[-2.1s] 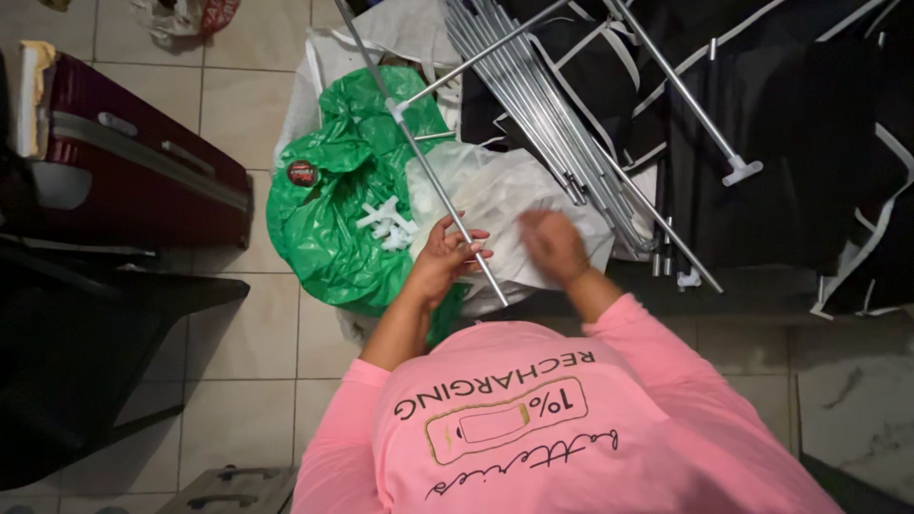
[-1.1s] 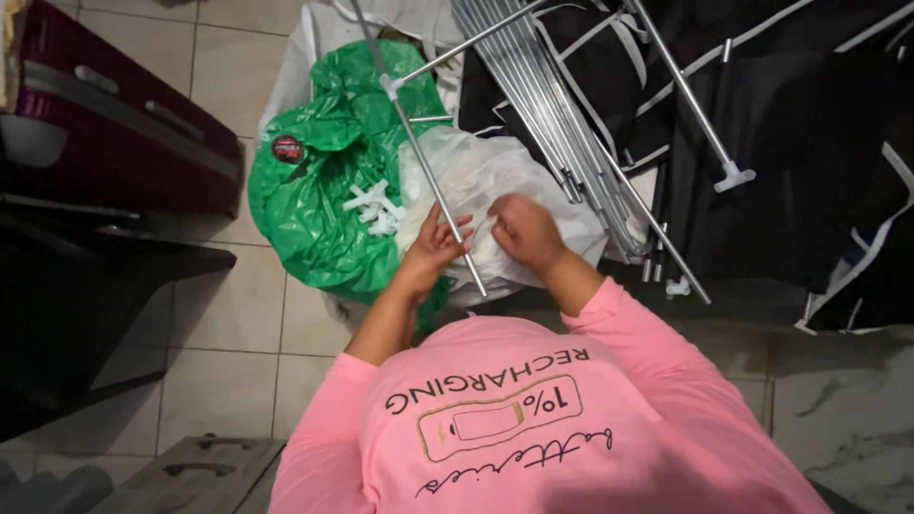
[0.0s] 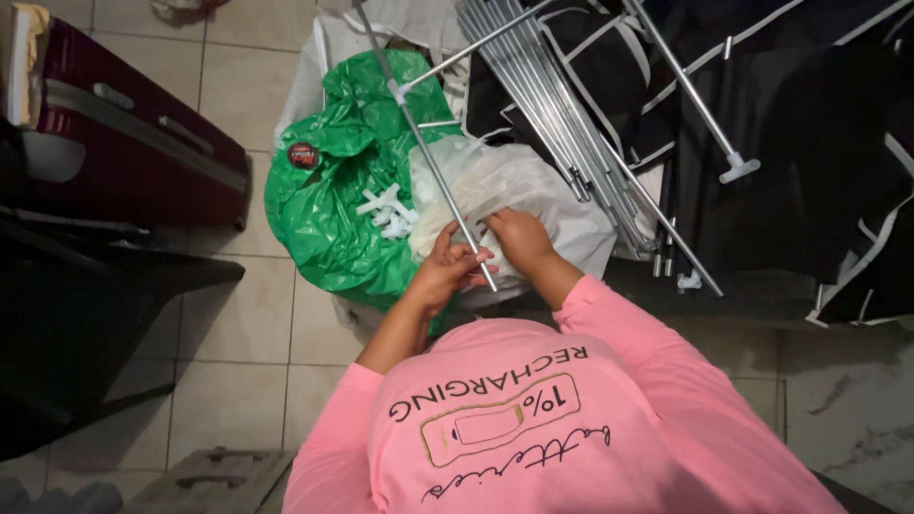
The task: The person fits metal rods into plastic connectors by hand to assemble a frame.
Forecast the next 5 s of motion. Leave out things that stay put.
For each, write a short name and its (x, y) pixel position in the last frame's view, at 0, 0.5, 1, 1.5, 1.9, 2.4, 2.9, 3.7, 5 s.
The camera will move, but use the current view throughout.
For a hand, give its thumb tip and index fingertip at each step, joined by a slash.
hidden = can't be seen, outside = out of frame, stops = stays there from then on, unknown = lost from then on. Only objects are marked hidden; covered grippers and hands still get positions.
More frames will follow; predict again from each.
metal rod frame with white joints: (477, 44) (504, 31) (491, 21) (464, 37) (434, 60) (447, 56) (479, 39) (424, 70) (461, 58)
white multi-way plastic connector: hidden hidden (543, 209) (519, 259) (555, 220) (483, 231) hidden hidden hidden
white plastic corner connector: hidden hidden hidden hidden hidden hidden hidden (485, 227) (538, 234)
left hand: (481, 258)/(464, 221) (482, 260)/(476, 239) (487, 254)/(476, 211) (489, 246)/(478, 203) (484, 253)/(475, 215) (486, 261)/(481, 224) (487, 266)/(476, 230) (482, 259)/(472, 222) (502, 257)/(497, 232)
right hand: (495, 231)/(487, 223) (506, 231)/(501, 217) (559, 207)/(547, 198) (520, 259)/(519, 237) (537, 221)/(547, 211) (476, 238)/(471, 224) (461, 235)/(454, 222) (502, 227)/(488, 218) (537, 246)/(538, 230)

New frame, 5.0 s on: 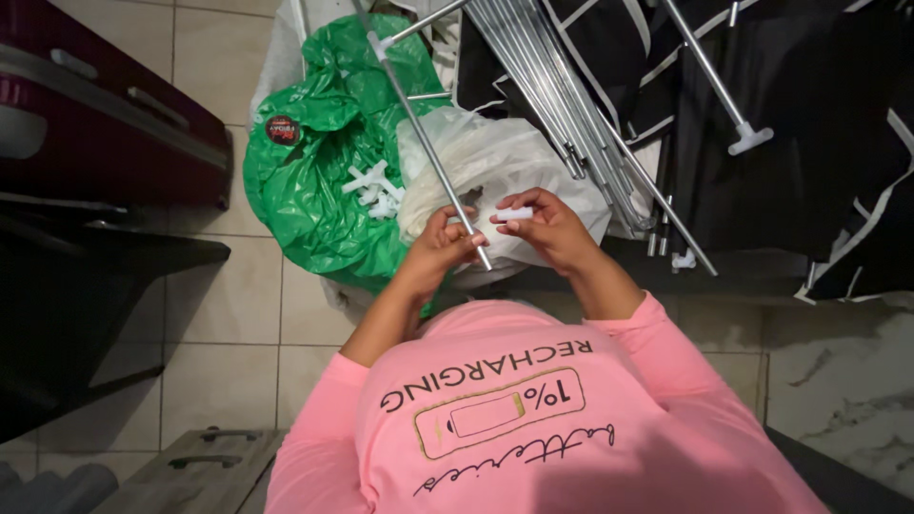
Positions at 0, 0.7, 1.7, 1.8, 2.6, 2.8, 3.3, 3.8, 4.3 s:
metal rod frame with white joints: (426, 21) (448, 10) (436, 17) (438, 19) (431, 19) (434, 21) (444, 11) (446, 10) outside
white plastic corner connector: (514, 214) (530, 231) (536, 257) (535, 260) (533, 263) (532, 263) (529, 255) (532, 255) (537, 253)
left hand: (476, 239)/(472, 212) (492, 230)/(486, 214) (497, 228)/(490, 210) (498, 226)/(491, 210) (502, 225)/(492, 204) (507, 225)/(498, 210) (495, 189)/(495, 196) (474, 161)/(484, 175) (480, 157)/(489, 177)
right hand: (513, 226)/(515, 210) (541, 225)/(530, 207) (523, 265)/(537, 251) (522, 268)/(535, 254) (514, 260)/(533, 261) (517, 253)/(530, 255) (532, 254)/(518, 256) (523, 259)/(521, 256) (535, 244)/(526, 252)

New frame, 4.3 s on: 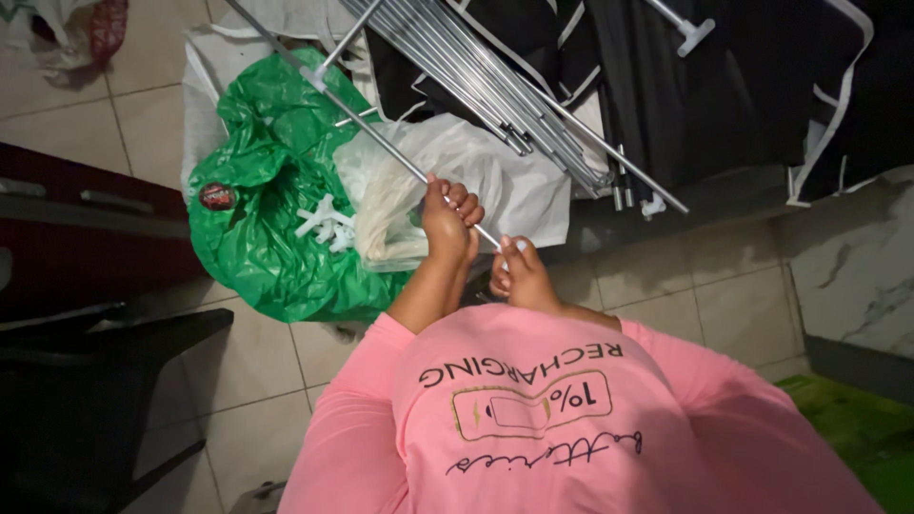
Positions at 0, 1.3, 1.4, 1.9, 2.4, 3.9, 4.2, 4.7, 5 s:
metal rod frame with white joints: (354, 30) (323, 24) (301, 31) (284, 54) (219, 56) outside (54, 30) (65, 23) (141, 23)
white plastic corner connector: (511, 250) (519, 242) (520, 248) (544, 242) (543, 234) (535, 229) (536, 219) (526, 223) (527, 217)
left hand: (430, 174)/(444, 191) (383, 167)/(408, 173) (358, 172)/(385, 176) (354, 167)/(384, 185) (331, 171)/(369, 191) (361, 149)/(400, 196) (371, 166)/(407, 212) (369, 170)/(396, 216) (378, 166)/(400, 203)
right hand: (507, 243)/(501, 252) (503, 240)/(506, 240) (507, 247)/(509, 241) (531, 237)/(533, 243) (540, 214)/(529, 241) (542, 221)/(538, 222) (548, 198)/(538, 209) (539, 196)/(527, 213) (524, 202)/(526, 208)

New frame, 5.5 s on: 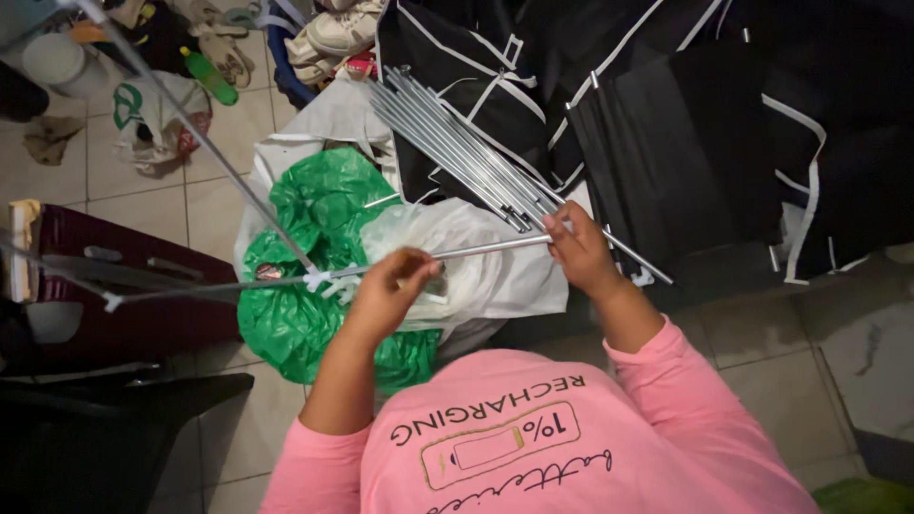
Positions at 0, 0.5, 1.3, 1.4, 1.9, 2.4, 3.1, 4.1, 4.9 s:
metal rod frame with white joints: (207, 146) (185, 203) (307, 265) (310, 265) (341, 271) (340, 261) (374, 266) (370, 265) (359, 253)
white plastic corner connector: (558, 236) (572, 223) (554, 227) (556, 227) (556, 232) (555, 213) (582, 203) hidden hidden
single silver metal rod: hidden hidden hidden hidden hidden (525, 158) (505, 125) (498, 138) (512, 133)
left hand: (434, 271)/(432, 267) (488, 271)/(465, 275) (500, 278)/(485, 282) (501, 279)/(484, 286) (554, 246)/(536, 220) (548, 221)/(550, 211) (578, 211)/(578, 212) (568, 232)/(568, 225) (411, 76)/(411, 93)
right hand: (550, 221)/(556, 232) (561, 213)/(566, 221) (551, 205)/(545, 217) (554, 208)/(546, 219) (552, 210)/(542, 221) (552, 188)/(551, 167) (560, 175)/(555, 170) (556, 191)/(558, 187) (573, 195)/(573, 185)

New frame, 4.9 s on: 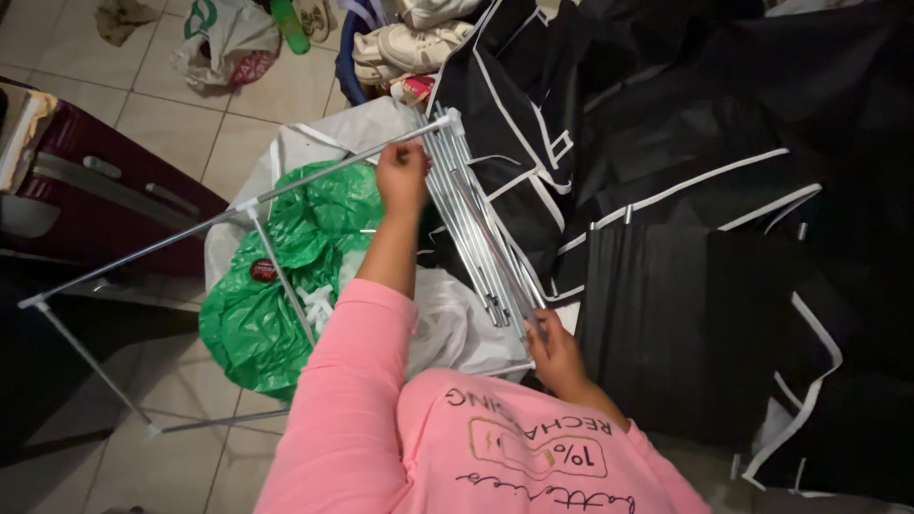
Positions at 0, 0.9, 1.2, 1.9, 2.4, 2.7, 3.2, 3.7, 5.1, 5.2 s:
metal rod frame with white joints: (288, 288) (261, 304) (246, 311) (247, 315) (248, 314) (250, 313) (251, 315) (256, 322) (229, 322) (226, 319)
white plastic corner connector: hidden (551, 380) (543, 383) (536, 384) (533, 382) (534, 383) (536, 382) (538, 386) (525, 384) (524, 384)
single silver metal rod: (497, 236) (478, 222) (464, 229) (461, 235) (464, 238) (464, 240) (466, 238) (466, 243) (441, 248) (438, 248)
left hand: (421, 134)/(418, 146) (410, 123)/(416, 98) (389, 124)/(396, 97) (378, 128)/(383, 100) (385, 124)/(384, 103) (383, 130)/(392, 97) (385, 130)/(393, 103) (397, 120)/(398, 94) (367, 94)/(362, 126) (364, 99)/(360, 126)
right hand: (528, 328)/(533, 316) (519, 300)/(512, 295) (507, 297)/(499, 289) (499, 299)/(503, 277) (499, 299)/(504, 278) (496, 301)/(501, 278) (501, 298)/(499, 276) (486, 301)/(479, 280) (478, 307)/(491, 311) (475, 311)/(483, 318)

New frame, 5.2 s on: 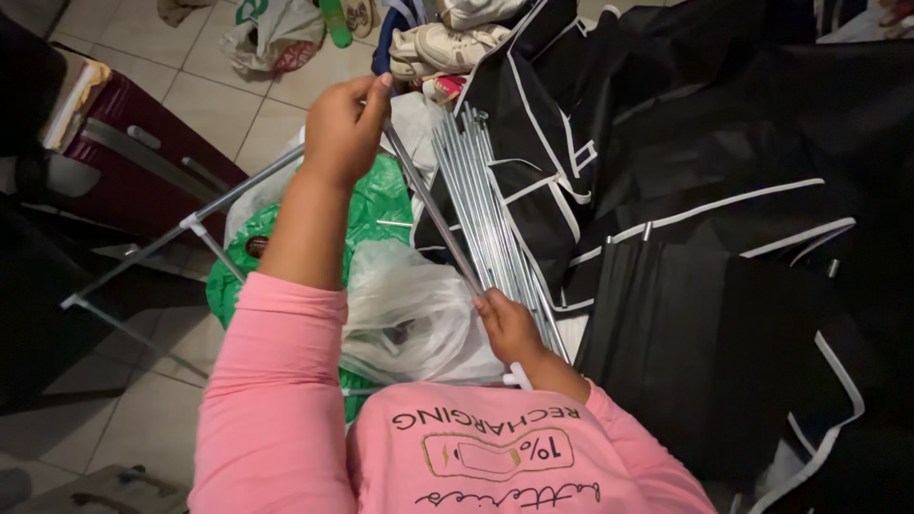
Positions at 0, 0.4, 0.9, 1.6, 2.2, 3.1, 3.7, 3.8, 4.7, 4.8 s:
metal rod frame with white joints: (238, 277) (239, 265) (244, 289) (250, 282) (282, 294) (279, 296) stops
white plastic corner connector: (517, 377) (509, 382) (518, 380) (516, 367) (509, 334) (510, 335) (497, 335) (496, 336) (486, 340) (484, 341)
single silver metal rod: (448, 237) (432, 253) (456, 246) (445, 234) (425, 193) (413, 195) (411, 197) stops
left hand: (391, 80)/(385, 107) (389, 98)/(379, 128) (401, 99)/(393, 120) (383, 96)/(349, 77) (458, 232)/(478, 243) (426, 213)/(452, 229) (425, 212)/(448, 230) (426, 213)/(449, 232) (419, 211)/(438, 236) (419, 212)/(438, 236)
right hand: (478, 302)/(486, 311) (468, 322)/(467, 342) (481, 305)/(495, 312) (485, 289)/(481, 313) (533, 275)/(522, 273) (504, 342)/(498, 347) (491, 341)/(484, 334) (487, 342)/(479, 332) (479, 348)/(476, 339) (478, 349)/(476, 337)

